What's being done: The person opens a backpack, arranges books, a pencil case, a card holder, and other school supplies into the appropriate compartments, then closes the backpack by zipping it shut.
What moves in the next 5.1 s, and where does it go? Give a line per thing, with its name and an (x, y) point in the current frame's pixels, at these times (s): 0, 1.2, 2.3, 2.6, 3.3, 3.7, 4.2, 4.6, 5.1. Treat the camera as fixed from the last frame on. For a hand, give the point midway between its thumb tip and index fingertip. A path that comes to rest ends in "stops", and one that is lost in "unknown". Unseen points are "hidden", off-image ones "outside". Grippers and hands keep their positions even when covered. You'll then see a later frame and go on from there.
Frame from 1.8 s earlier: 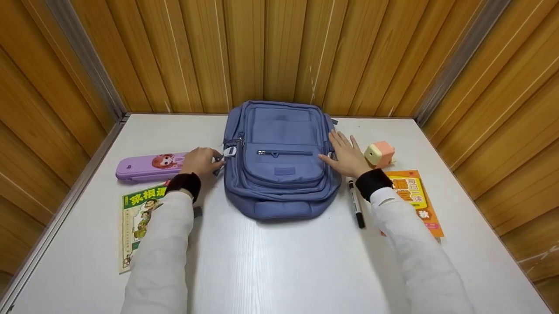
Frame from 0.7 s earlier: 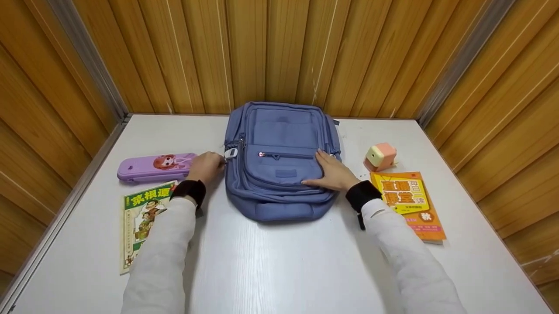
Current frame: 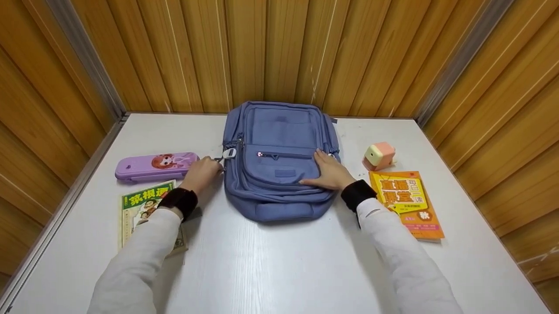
left hand: (220, 178) (218, 199) (250, 205) (261, 205) (281, 207) (286, 207) (276, 190) (271, 177) (272, 175)

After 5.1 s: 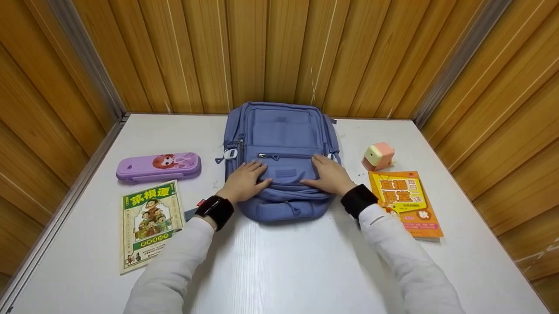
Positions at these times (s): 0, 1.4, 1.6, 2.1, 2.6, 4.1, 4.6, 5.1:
right hand: (311, 172) (292, 205) (295, 204) (303, 208) (317, 206) (354, 190) (352, 179) (347, 165)

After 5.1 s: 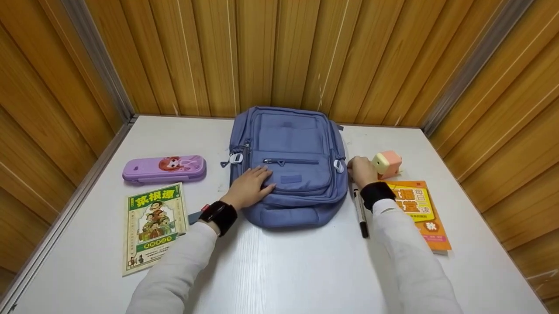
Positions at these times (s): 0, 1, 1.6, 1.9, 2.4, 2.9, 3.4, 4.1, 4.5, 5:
left hand: (278, 181) (278, 181) (278, 181) (278, 181) (277, 181) (268, 189) (227, 195) (162, 222) (151, 229) (149, 233)
right hand: (353, 173) (351, 168) (319, 168) (300, 190) (297, 197) (298, 194) (302, 183) (304, 159) stops

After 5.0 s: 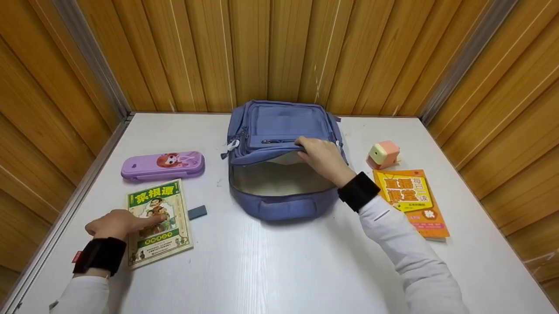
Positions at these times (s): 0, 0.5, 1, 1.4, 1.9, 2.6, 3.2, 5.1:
green and cream illustrated book: (158, 222) (158, 221) (154, 215) (175, 206) (224, 204) (269, 199) (286, 181) (288, 177)
left hand: (150, 229) (149, 226) (142, 206) (164, 192) (216, 189) (263, 188) (274, 178) (277, 160)

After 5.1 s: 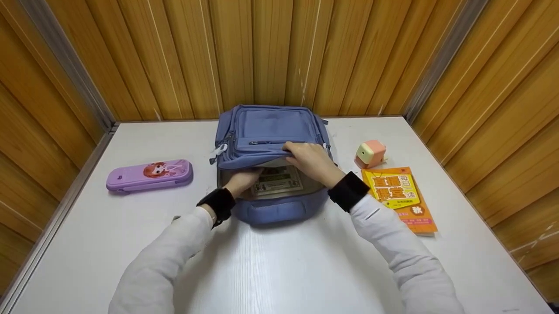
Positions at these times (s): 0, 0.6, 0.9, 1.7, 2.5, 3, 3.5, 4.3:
left hand: (266, 164) (279, 178) (275, 166) (271, 167) stops
right hand: (289, 158) (289, 158) (290, 161) (289, 165) (345, 170) (400, 202) (408, 205) (416, 206)

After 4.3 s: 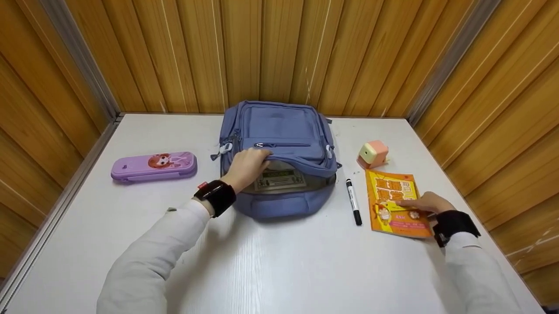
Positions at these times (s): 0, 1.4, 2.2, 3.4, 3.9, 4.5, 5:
orange and yellow book: (398, 204) (346, 211) (308, 205) (283, 178) stops
right hand: (416, 207) (364, 207) (325, 202) (306, 169) (301, 160) (302, 159) (320, 177)

